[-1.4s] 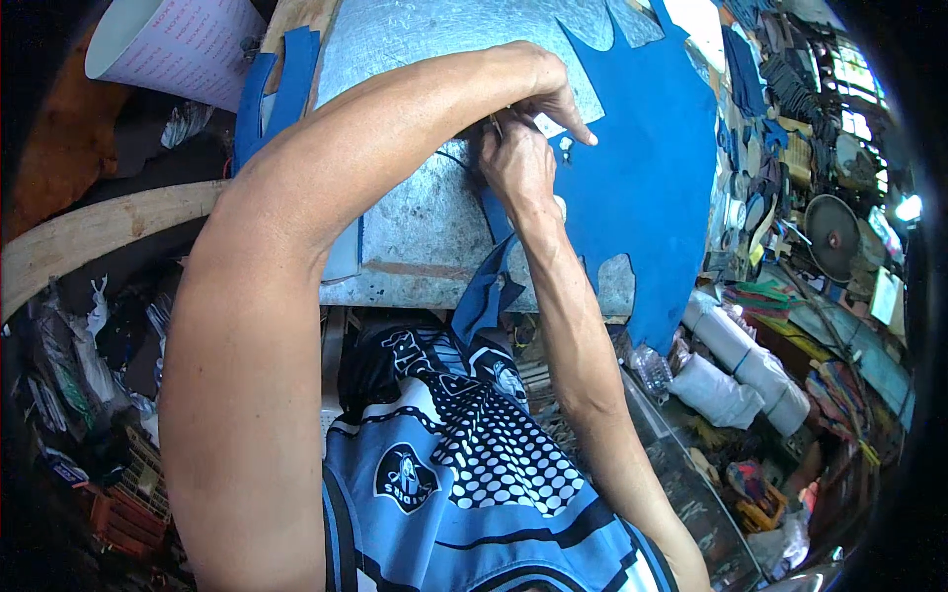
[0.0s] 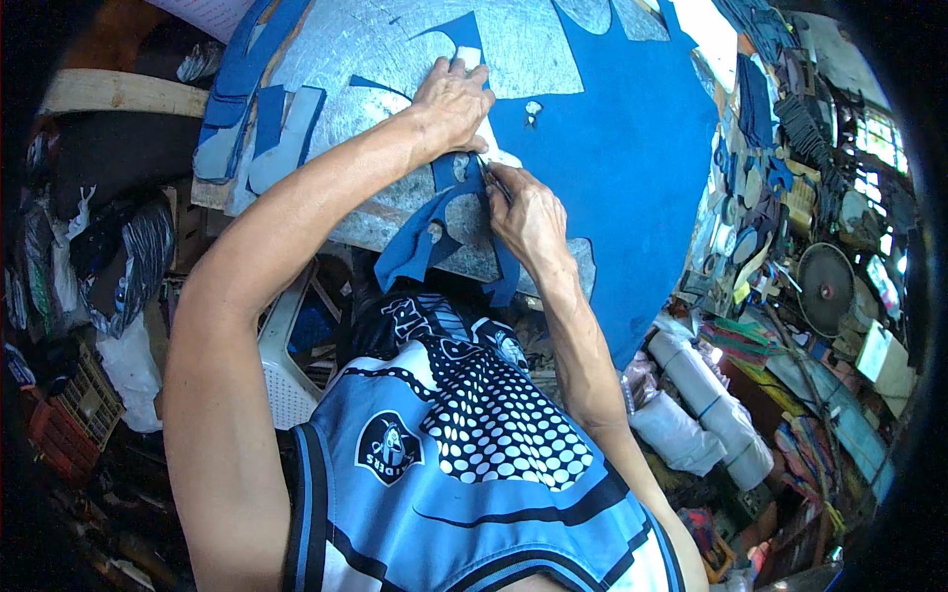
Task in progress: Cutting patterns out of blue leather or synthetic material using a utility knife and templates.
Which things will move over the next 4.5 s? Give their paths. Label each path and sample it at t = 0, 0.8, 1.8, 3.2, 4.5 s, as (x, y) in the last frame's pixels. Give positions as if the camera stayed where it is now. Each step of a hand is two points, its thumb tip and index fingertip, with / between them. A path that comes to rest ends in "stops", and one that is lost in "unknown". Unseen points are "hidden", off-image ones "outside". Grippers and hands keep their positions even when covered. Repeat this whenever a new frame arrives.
utility knife: (492, 179) (537, 131) (482, 51) (589, 128) (520, 82)
long curved white template: (483, 121) (477, 130) (474, 129) (499, 135) (507, 157)
left hand: (473, 148)/(475, 102) (471, 148)/(470, 94) (467, 151)/(464, 82) (499, 137)/(502, 90) (495, 135)/(507, 78)
right hand: (498, 188)/(496, 169) (542, 146)/(539, 125) (486, 52)/(475, 42) (554, 102)/(542, 114) (525, 87)/(528, 76)

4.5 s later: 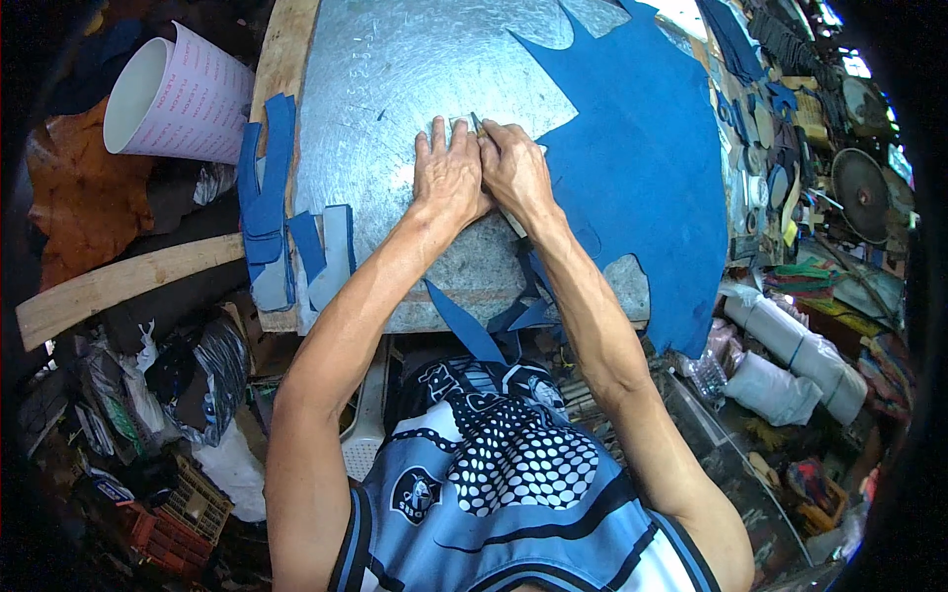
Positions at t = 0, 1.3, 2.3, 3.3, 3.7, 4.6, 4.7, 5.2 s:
utility knife: (481, 133) (527, 216) (542, 209) (553, 230) (543, 236) (563, 257) stops
long curved white template: (501, 207) (492, 190) (487, 193) (483, 197) (481, 199) (508, 197) (510, 199) (496, 181)
left hand: (483, 190)/(471, 131) (494, 202)/(457, 133) (487, 212)/(447, 135) unknown
right hand: (487, 139)/(488, 123) (535, 223)/(530, 206) (553, 212)/(540, 199) (554, 233)/(545, 215) (552, 243)/(548, 225) (566, 264)/(569, 244) (566, 264)/(570, 246) (559, 277)/(565, 259)

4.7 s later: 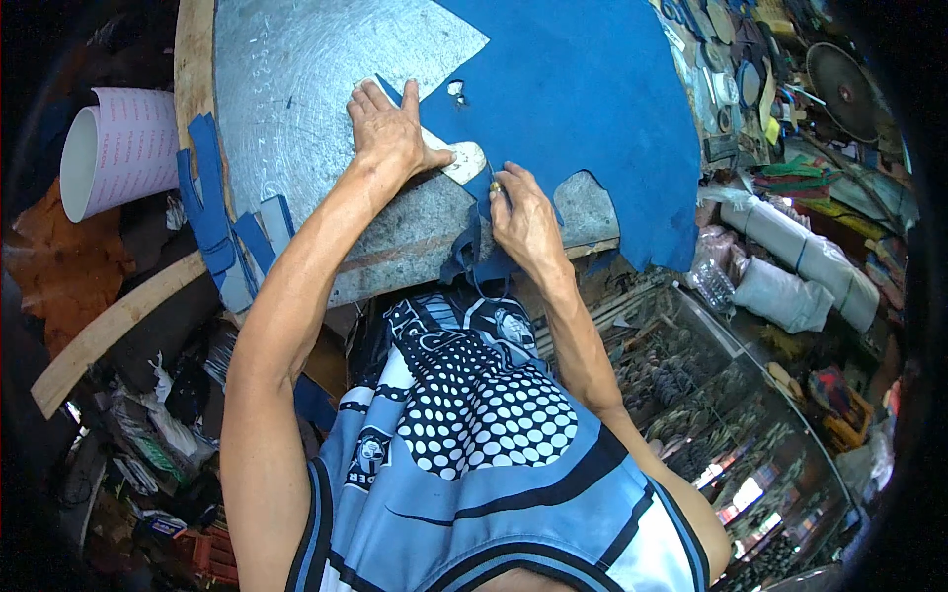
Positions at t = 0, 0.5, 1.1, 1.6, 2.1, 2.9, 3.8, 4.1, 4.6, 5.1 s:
utility knife: (495, 186) (492, 191) (503, 187) (475, 194) (498, 182) (488, 188) (458, 200) (446, 212) (496, 166) (543, 124)
long curved white template: (431, 139) (404, 126) (405, 122) (403, 124) (404, 123) (404, 123) (405, 122) (403, 121) (415, 124) (480, 76)
left hand: (444, 158)/(405, 80) (448, 164)/(477, 157) (452, 169)/(470, 161) (461, 173)/(472, 160) (457, 170)/(469, 160) (455, 166)/(479, 162) (458, 166)/(471, 161) (458, 167)/(475, 160) (373, 78)/(382, 46) (342, 48)/(327, 56)
right hand: (498, 190)/(501, 171) (493, 204)/(497, 185) (497, 199)/(518, 183) (470, 194)/(492, 185) (499, 191)/(506, 175) (489, 197)/(498, 182) (452, 205)/(466, 201) (442, 212)/(461, 204) (456, 172)/(479, 145) (527, 119)/(521, 120)

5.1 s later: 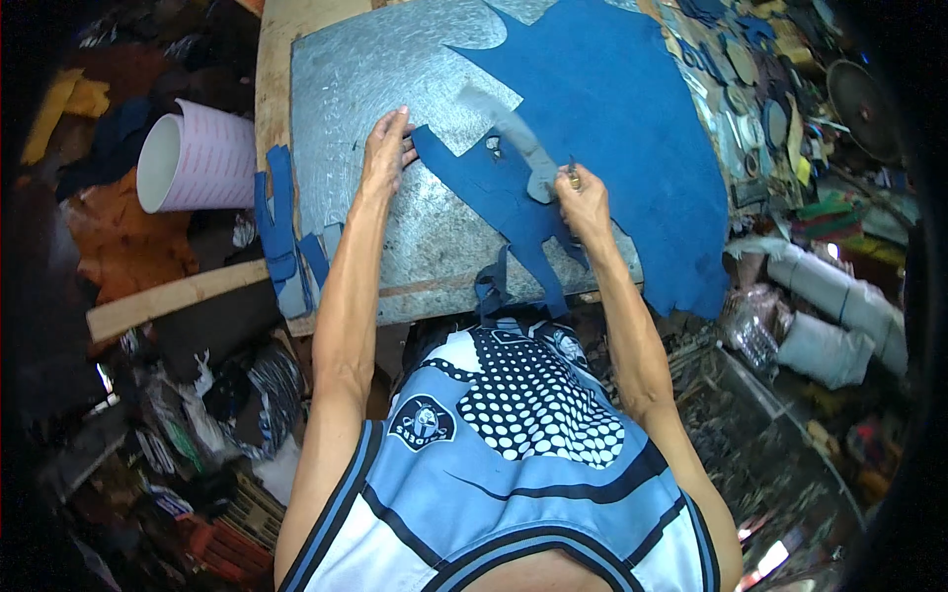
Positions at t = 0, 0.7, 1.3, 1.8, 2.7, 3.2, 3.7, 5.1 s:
utility knife: (573, 179) (585, 199) (606, 209) (620, 242) (591, 206) (627, 132) (628, 141) (621, 224)
long curved white template: (518, 136) (536, 131) (565, 135) (561, 171) (532, 170) (564, 69) (571, 75) (566, 84)
short grey template: (332, 241) (332, 241) (332, 241) (332, 241) (332, 241) (319, 264) hidden (584, 199)
long curved blue leather strip: (464, 179) (299, 152) (294, 183) (273, 201) stops
short blue leather piece: (314, 258) (314, 258) (314, 258) (314, 258) (314, 258) (314, 258) (297, 266) (308, 262)
left hand: (405, 107)/(394, 114) (304, 184)/(293, 172) (287, 219)/(272, 202) (516, 260)/(513, 236) (495, 290)/(483, 284) (333, 278)/(307, 277) (317, 274)/(304, 276) (328, 284)/(311, 288)
right hand: (558, 174)/(555, 176) (573, 164)/(567, 165) (592, 170)/(588, 163) (597, 207)/(598, 208) (573, 203)/(564, 199) (595, 110)/(589, 104) (599, 115)/(593, 108) (600, 189)/(606, 197)

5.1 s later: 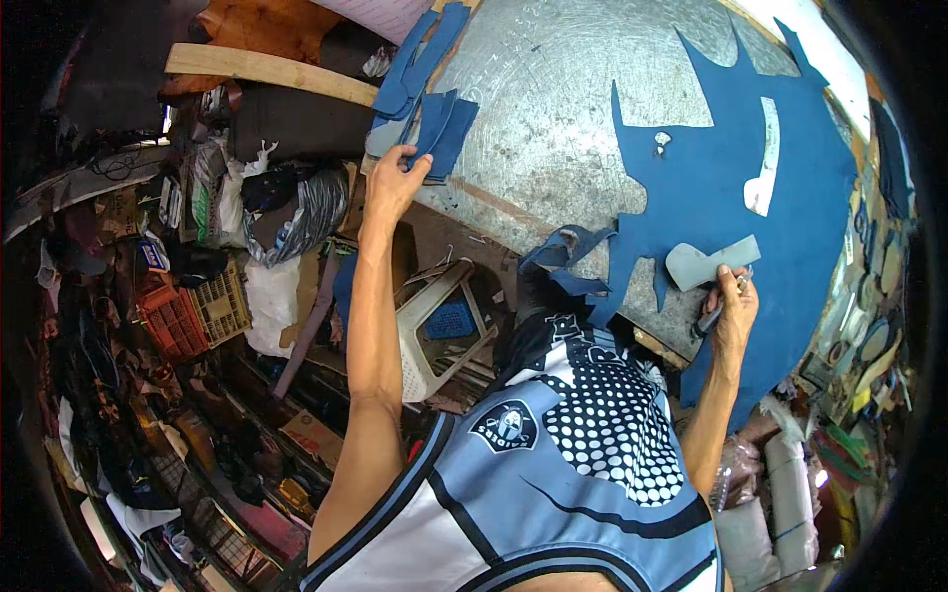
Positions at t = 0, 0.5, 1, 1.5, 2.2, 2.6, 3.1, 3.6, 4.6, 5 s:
utility knife: (718, 308) (717, 306) (711, 309) (717, 309) (690, 328) (703, 314) (680, 230) (717, 214) (706, 262) (697, 265)
short grey template: (711, 262) (711, 259) (707, 259) (712, 263) (657, 298) (687, 277) (660, 207) (692, 208) (677, 219) (663, 226)
ragged blue leather scrap: (564, 258) (564, 258) (564, 258) (564, 258) (564, 258) (564, 258) (564, 258) (564, 258) (574, 257) (545, 249)
left hand: (431, 159)/(411, 152) (424, 151)/(407, 148) (423, 163)/(405, 155) (447, 179)/(421, 159) (606, 265)/(602, 237) (584, 250)/(593, 234) (607, 231)/(608, 195) (666, 187)/(670, 166) (568, 252)/(572, 232) (559, 223)/(555, 215)
right hand: (725, 265)/(724, 275) (724, 259)/(721, 270) (719, 259)/(717, 271) (724, 262)/(721, 271) (668, 311)/(661, 300) (685, 293)/(699, 271) (663, 221)/(675, 199) (716, 214)/(715, 190) (692, 257)/(694, 242) (687, 263)/(690, 244)

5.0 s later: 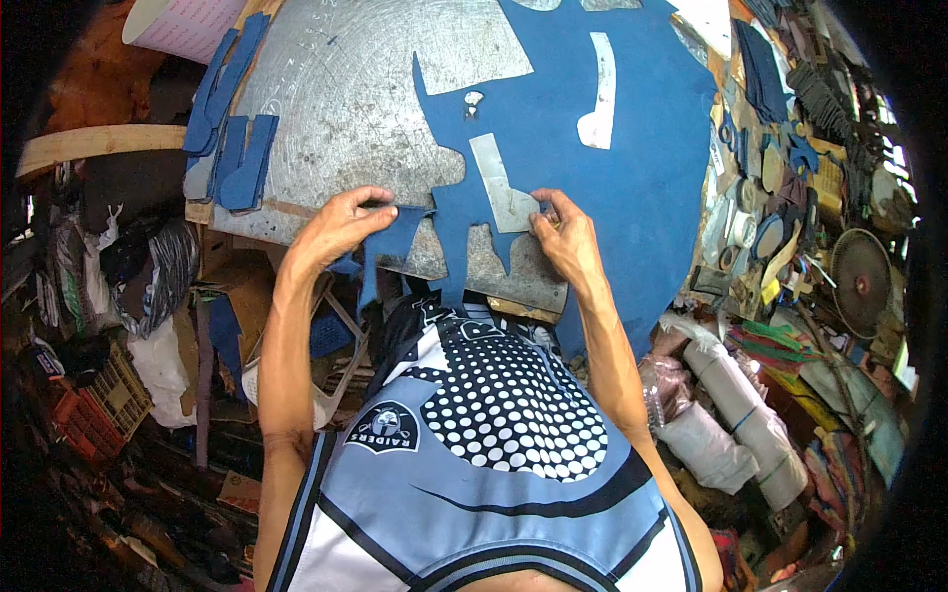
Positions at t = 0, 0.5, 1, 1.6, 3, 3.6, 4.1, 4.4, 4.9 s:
utility knife: (550, 216) (549, 217) (544, 216) (533, 203) (529, 221) (532, 217) (537, 310) (489, 279) (488, 155)
short grey template: (499, 186) (497, 191) (491, 179) (488, 174) (486, 178) (487, 175) (488, 170) (499, 186) hidden
ragged blue leather scrap: (382, 244) (365, 255) (330, 235) stops
left hand: (388, 213)/(386, 206) (370, 237)/(352, 226) (461, 186)/(443, 127) (470, 183)/(464, 120) (473, 197)/(460, 124) (474, 194)/(466, 126) (476, 185)/(473, 147) (501, 189)/(494, 164) (564, 194)/(522, 154)
right hand: (538, 217)/(537, 198) (538, 217)/(536, 199) (528, 212)/(528, 193) (519, 203)/(522, 187) (514, 224)/(522, 192) (514, 221)/(523, 189) (536, 254)/(528, 251) (488, 282)/(499, 254) (483, 163)/(489, 142)

